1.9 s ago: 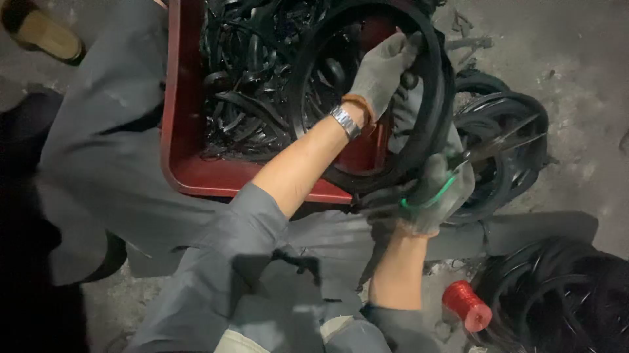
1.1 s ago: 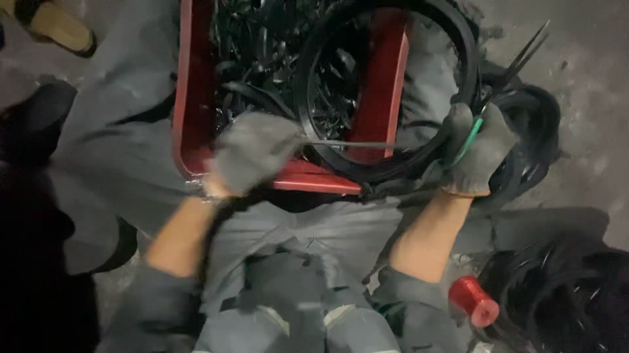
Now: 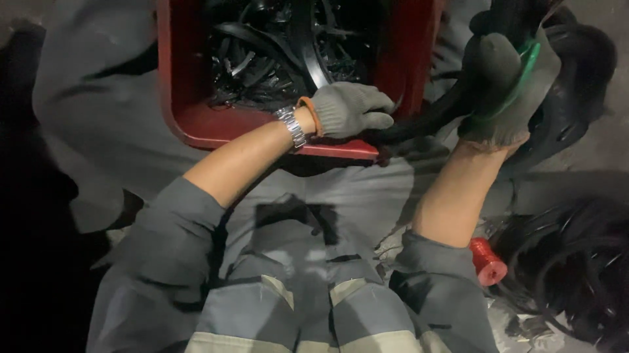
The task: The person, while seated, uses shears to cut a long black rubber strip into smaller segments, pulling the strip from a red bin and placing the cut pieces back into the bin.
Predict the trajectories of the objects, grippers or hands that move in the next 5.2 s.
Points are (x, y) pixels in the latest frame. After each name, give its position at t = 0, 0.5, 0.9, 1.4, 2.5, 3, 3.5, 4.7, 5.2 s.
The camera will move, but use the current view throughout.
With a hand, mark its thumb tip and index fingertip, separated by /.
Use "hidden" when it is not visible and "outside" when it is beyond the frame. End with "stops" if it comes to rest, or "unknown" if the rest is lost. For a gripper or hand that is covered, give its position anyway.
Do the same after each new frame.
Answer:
green-handled shears: (536, 39) (430, 98) (497, 160) (565, 115) (450, 138) (504, 149) (509, 123) (488, 105) (500, 115)
black rubber ring: (413, 54) (393, 29) (389, 70) (427, 66) (436, 22) (432, 53) (431, 53) (422, 52) (426, 46)
thin black rubber strip: (397, 103) (397, 29) hidden hidden hidden hidden hidden hidden hidden
left hand: (389, 122)/(389, 106) (378, 87)/(375, 81) outside (301, 13)/(290, 10) (364, 110)/(361, 107) (349, 29)/(352, 28) (316, 20)/(315, 11) (333, 71)/(355, 64) unknown
right hand: (501, 38)/(490, 28) (377, 95)/(416, 74) (460, 157)/(463, 127) (493, 127)/(513, 92) (428, 129)/(412, 95) (484, 143)/(453, 137) (483, 119)/(458, 119) (461, 106)/(429, 112) (474, 110)/(435, 116)

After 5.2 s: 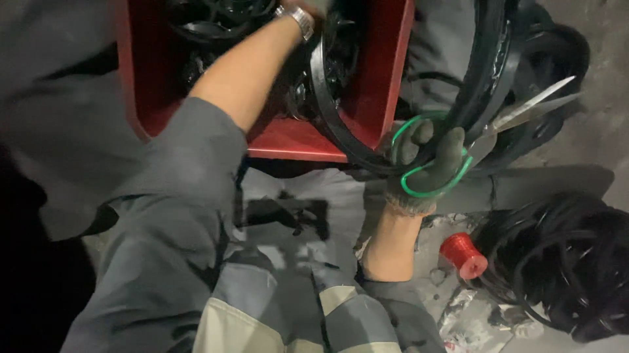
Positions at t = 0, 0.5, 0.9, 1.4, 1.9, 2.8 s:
green-handled shears: (484, 137) (482, 131) (444, 117) (412, 140) (504, 22) outside
black rubber ring: (413, 64) (405, 43) (387, 37) (349, 22) (310, 2) (232, 48)
right hand: (459, 131)/(421, 133) (465, 139)/(425, 132) (417, 127)/(397, 106) (374, 116)/(389, 120) (496, 43)/(503, 36) outside

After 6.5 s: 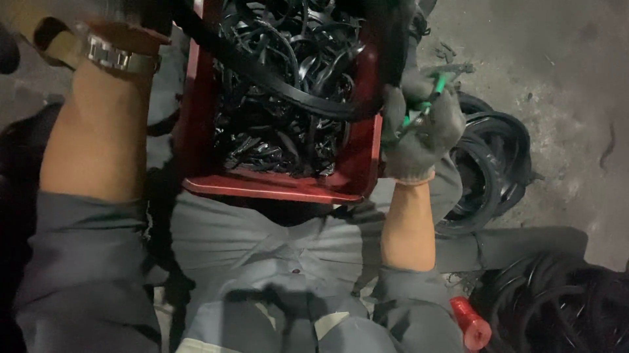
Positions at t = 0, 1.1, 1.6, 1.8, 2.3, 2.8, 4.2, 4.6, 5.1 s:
green-handled shears: (430, 96) (459, 138) (375, 148) (384, 156) (389, 170) (384, 171) (374, 158) (341, 170) (355, 170)
black rubber ring: (285, 44) (331, 85) (317, 113) (318, 97) (321, 102) (333, 81) (316, 90) (296, 100) (290, 96)
right hand: (393, 91)/(413, 80) (416, 132)/(439, 110) (351, 158)/(370, 144) (357, 168)/(374, 155) (362, 177)/(380, 162) (363, 185)/(371, 165) (350, 171)/(358, 162) (322, 181)/(332, 168) (343, 187)/(351, 167)

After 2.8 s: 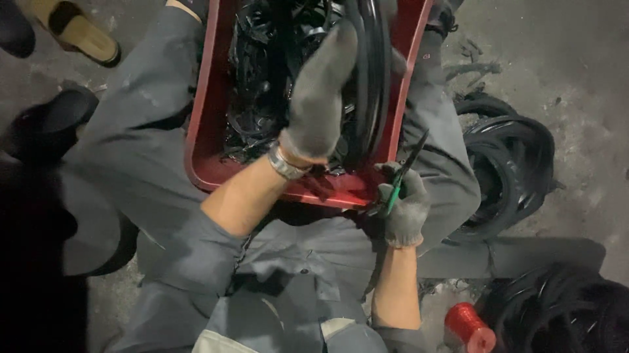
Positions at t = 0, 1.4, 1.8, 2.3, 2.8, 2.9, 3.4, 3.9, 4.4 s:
green-handled shears: (403, 174) (394, 160) (359, 170) (373, 172) (364, 184) (362, 184) (356, 182) (355, 179) (362, 172)
black rubber ring: (362, 83) (339, 87) (319, 99) (314, 97) (329, 102) (328, 105) (334, 115) (338, 125) (334, 112)
left hand: (337, 36)/(381, 44) (358, 110)/(361, 99) (302, 72)/(354, 61) (295, 57)/(355, 101) (314, 60)/(352, 95) (313, 64)/(351, 96) (320, 79)/(354, 98) (329, 98)/(346, 97) (323, 76)/(358, 110)
right hand: (380, 186)/(390, 167) (367, 171)/(376, 163) (338, 180)/(349, 167) (359, 189)/(369, 169) (358, 202)/(369, 184) (357, 203)/(368, 184) (349, 200)/(366, 184) (344, 194)/(364, 180) (357, 189)/(372, 174)

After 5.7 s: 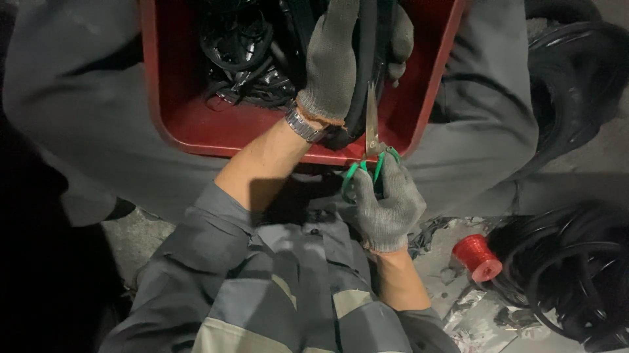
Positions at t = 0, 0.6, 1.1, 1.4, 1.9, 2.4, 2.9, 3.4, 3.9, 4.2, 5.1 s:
green-handled shears: (372, 145) (372, 138) (376, 128) (386, 132) (374, 136) (376, 131) (378, 125) (403, 96) (397, 149) (395, 164) (377, 125)
black rubber ring: (360, 61) (356, 61) (365, 60) (364, 64) (360, 60) (362, 59) (362, 57) (374, 53) (362, 45) (395, 32) (370, 33)
left hand: (338, 10)/(388, 35) outside/(390, 40) (350, 1)/(399, 57) outside/(400, 59) (343, 2)/(392, 48) outside/(392, 49) outside/(393, 51) (365, 5)/(432, 13) outside outside outside
right hand: (360, 169)/(384, 150) (356, 160)/(384, 141) (361, 151)/(387, 130) (372, 160)/(393, 137) (362, 161)/(385, 142) (359, 155)/(387, 138) (361, 148)/(388, 132) (397, 127)/(417, 109) (393, 177)/(399, 151) (380, 185)/(402, 165) (360, 144)/(385, 124)

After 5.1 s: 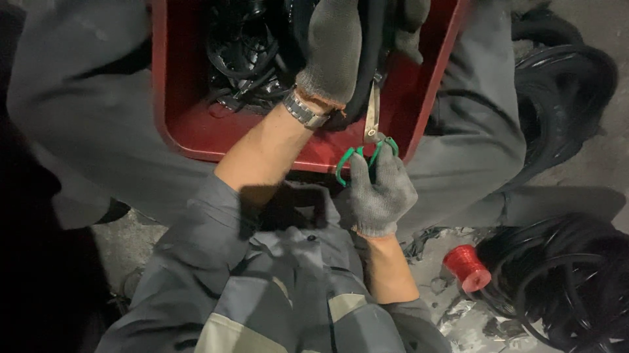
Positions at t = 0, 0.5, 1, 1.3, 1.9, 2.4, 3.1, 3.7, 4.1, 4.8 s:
green-handled shears: (371, 134) (372, 128) (375, 124) (378, 133) (379, 144) (379, 155) (364, 121) (357, 131) (356, 118) (363, 123)
black rubber ring: (366, 49) (364, 51) (366, 52) (366, 51) (362, 50) (361, 50) (353, 48) (346, 47) (339, 44) (353, 46)
left hand: (347, 6)/(363, 11) (352, 10)/(365, 17) (351, 14)/(367, 19) (351, 14)/(367, 19) (346, 9)/(362, 15) (351, 0)/(379, 8) (336, 7)/(351, 7) (329, 5)/(345, 6) (322, 2)/(339, 4) (334, 9)/(349, 13)
right hand: (355, 152)/(379, 134) (356, 149)/(382, 130) (359, 145)/(387, 129) (367, 155)/(391, 135) (377, 162)/(389, 142) (376, 175)/(388, 155) (347, 140)/(378, 120) (345, 152)/(373, 127) (343, 138)/(371, 119) (349, 142)/(379, 122)

